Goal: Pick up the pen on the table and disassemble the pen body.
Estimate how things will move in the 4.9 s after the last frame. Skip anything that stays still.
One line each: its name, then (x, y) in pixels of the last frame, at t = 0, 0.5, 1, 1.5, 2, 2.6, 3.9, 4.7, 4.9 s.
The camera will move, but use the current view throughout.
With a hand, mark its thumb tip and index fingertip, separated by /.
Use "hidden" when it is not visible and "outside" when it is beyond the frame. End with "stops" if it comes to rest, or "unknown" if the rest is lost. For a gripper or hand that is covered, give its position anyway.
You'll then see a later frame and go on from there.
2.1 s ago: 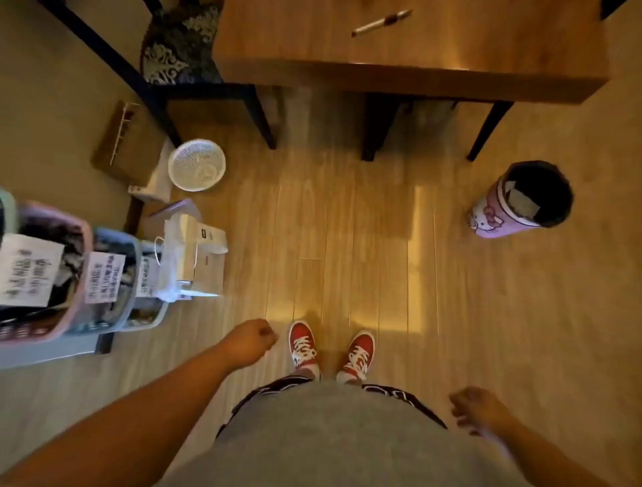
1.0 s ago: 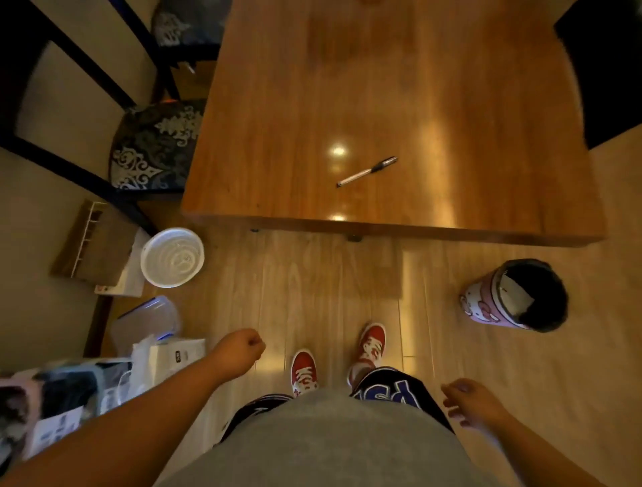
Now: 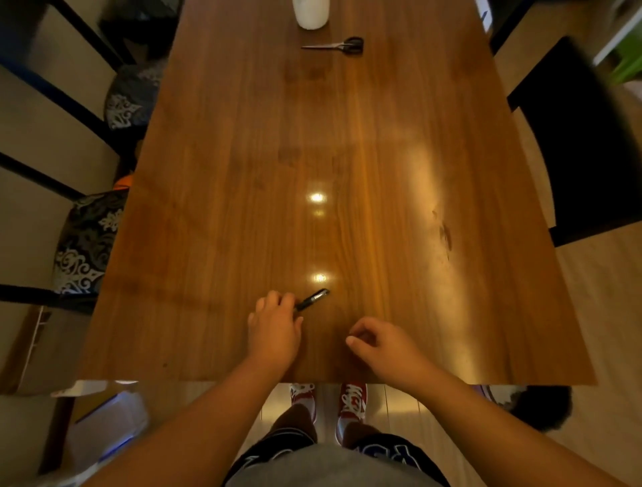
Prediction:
clear pen barrel with black grip: (300, 305) (309, 305) (281, 313) (294, 324) (296, 324) (231, 301) (272, 318) (297, 326) (301, 325)
pen cap with black clip: (319, 295) (331, 295) (311, 296) (316, 310) (321, 314) (389, 287) (374, 299) hidden hidden
small metal pen tip cone: hidden hidden hidden hidden hidden (242, 291) (285, 306) (301, 323) (302, 321)
left hand: (301, 315)/(298, 301) (307, 308)/(308, 304) (288, 316)/(284, 316) (291, 329)/(290, 338) (302, 330)/(293, 331) (229, 307)/(224, 306) (275, 322)/(271, 324) (295, 331)/(292, 331) (297, 328)/(295, 332)
right hand: (346, 337)/(345, 336) (328, 296)/(324, 308) (302, 291)/(294, 308) (308, 308)/(298, 322) (319, 307)/(309, 324) (387, 290)/(382, 296) (369, 315)/(375, 301) (306, 306)/(313, 334) (306, 306)/(315, 333)

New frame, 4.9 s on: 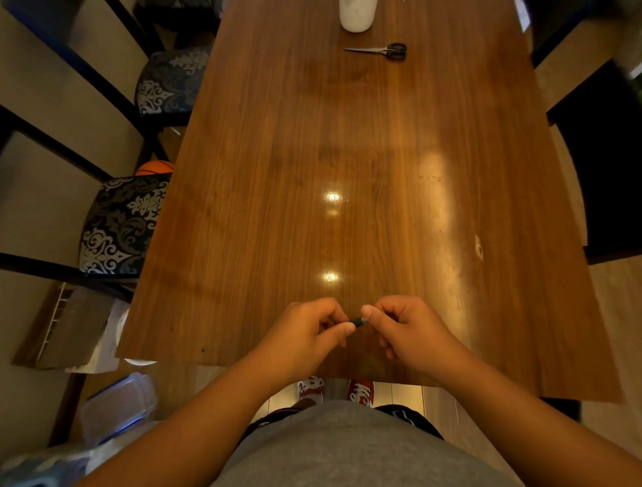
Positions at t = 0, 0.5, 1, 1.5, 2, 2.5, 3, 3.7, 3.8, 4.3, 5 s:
clear pen barrel with black grip: (354, 323) (351, 321) (350, 315) (347, 314) (344, 312) (331, 298) (327, 301) (361, 319) (365, 320) (357, 323) (324, 314)
small metal pen tip cone: (365, 319) (372, 312) (366, 308) (365, 306) (372, 296) hidden hidden (407, 283) stops
empty clear pen refill: hidden hidden hidden hidden (361, 302) (349, 285) (343, 289) (381, 306) (384, 308) (380, 305) (375, 289)
left hand: (352, 326)/(351, 329) (350, 322)/(348, 326) (345, 319)/(344, 321) (344, 317)/(344, 319) (340, 314)/(340, 316) (326, 301)/(329, 300) (322, 306)/(325, 303) (357, 326)/(360, 322) (360, 328)/(363, 324) (352, 329)/(357, 325) (321, 321)/(323, 317)
right hand: (362, 305)/(371, 331) (359, 314)/(361, 319) (357, 315)/(356, 313) (359, 311)/(354, 306) (368, 299)/(364, 300) (404, 282)/(404, 285) (405, 287)/(412, 281) (377, 319)/(370, 317) (379, 320)/(372, 318) (387, 299)/(384, 303) (379, 268)/(381, 267)

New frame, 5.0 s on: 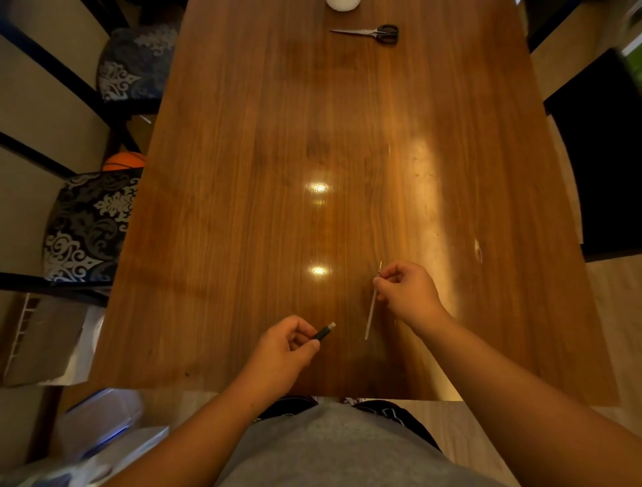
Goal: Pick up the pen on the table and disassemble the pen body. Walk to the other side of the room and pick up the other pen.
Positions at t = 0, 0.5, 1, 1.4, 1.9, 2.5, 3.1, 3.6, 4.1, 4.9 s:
clear pen barrel with black grip: (320, 334) (307, 321) (307, 309) (324, 297) (330, 304) (328, 304) (328, 304) hidden hidden hidden
left hand: (317, 341)/(319, 338) (304, 327)/(304, 333) (301, 320)/(306, 321) (327, 298)/(319, 309) (335, 299)/(324, 307) (350, 393)/(338, 395) outside outside outside outside
right hand: (376, 280)/(379, 278) (364, 285)/(364, 289) (387, 292)/(393, 291) (424, 357)/(461, 317) (421, 355)/(462, 316) (457, 409)/(471, 399) outside outside outside outside

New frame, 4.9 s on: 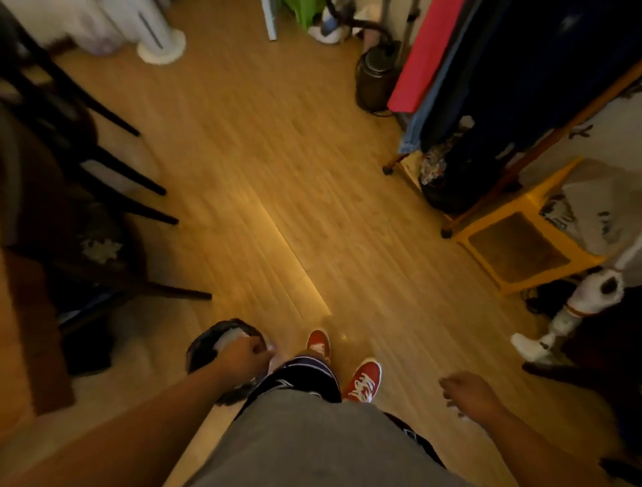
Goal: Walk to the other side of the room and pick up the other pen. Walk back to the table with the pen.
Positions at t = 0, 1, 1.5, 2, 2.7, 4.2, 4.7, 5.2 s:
left hand: (271, 352)/(259, 364) (230, 140)/(230, 150) (197, 136)/(195, 141) (117, 101)/(119, 109) outside outside outside (73, 50)/(76, 52)
right hand: (439, 382)/(445, 397) (368, 129)/(370, 131) (269, 49)/(270, 48) (203, 13)/(210, 17) outside outside outside outside

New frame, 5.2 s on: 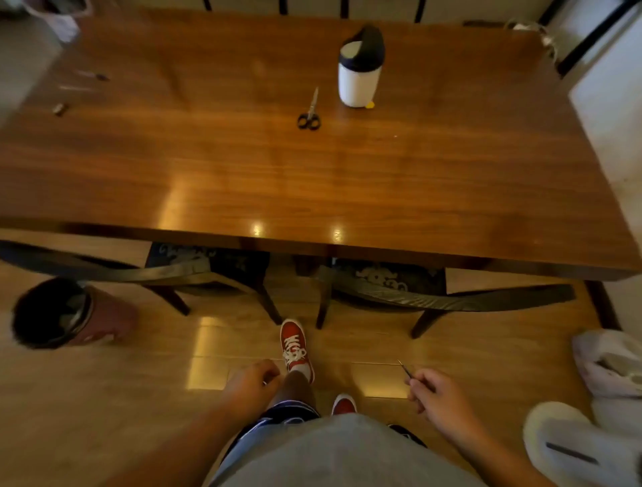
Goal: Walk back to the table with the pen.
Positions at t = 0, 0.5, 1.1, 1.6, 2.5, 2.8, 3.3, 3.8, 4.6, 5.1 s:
pen refill with black ink: (408, 373) (183, 421) outside outside outside outside outside outside outside outside
left hand: (282, 377)/(283, 378) outside outside outside outside outside outside outside outside outside
right hand: (411, 383)/(406, 396) (192, 423)/(188, 438) (6, 478)/outside outside outside outside outside outside outside outside

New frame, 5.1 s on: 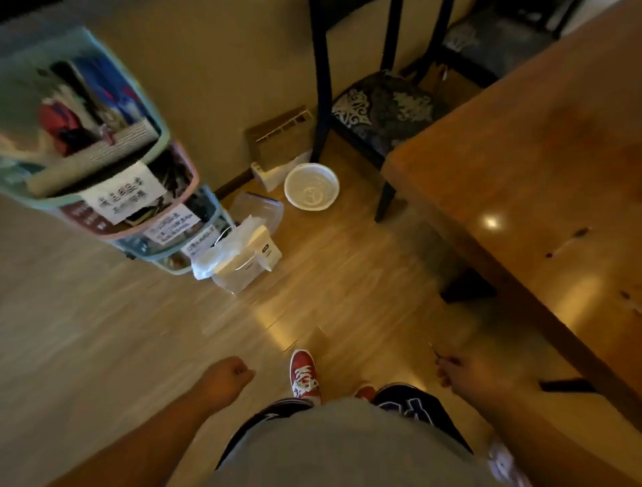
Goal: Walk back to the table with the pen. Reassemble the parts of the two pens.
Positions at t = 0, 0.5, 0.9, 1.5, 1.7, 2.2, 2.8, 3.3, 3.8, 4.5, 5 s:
clear pen barrel with black grip: (569, 242) (569, 242) (569, 242) (570, 245) (567, 245) (598, 228) outside outside outside outside outside
pen refill with black ink: (437, 354) (516, 375) (578, 267) (630, 259) (639, 263) outside outside outside outside outside outside
left hand: (253, 370)/(246, 381) (389, 267)/(383, 271) (518, 254)/(508, 254) (595, 236)/(581, 229) (588, 238)/(581, 228) (607, 226)/(605, 225) outside outside outside outside outside
right hand: (442, 364)/(435, 370) (517, 387)/(514, 391) (578, 277)/(573, 276) (640, 248)/(631, 247) outside outside outside outside outside outside outside

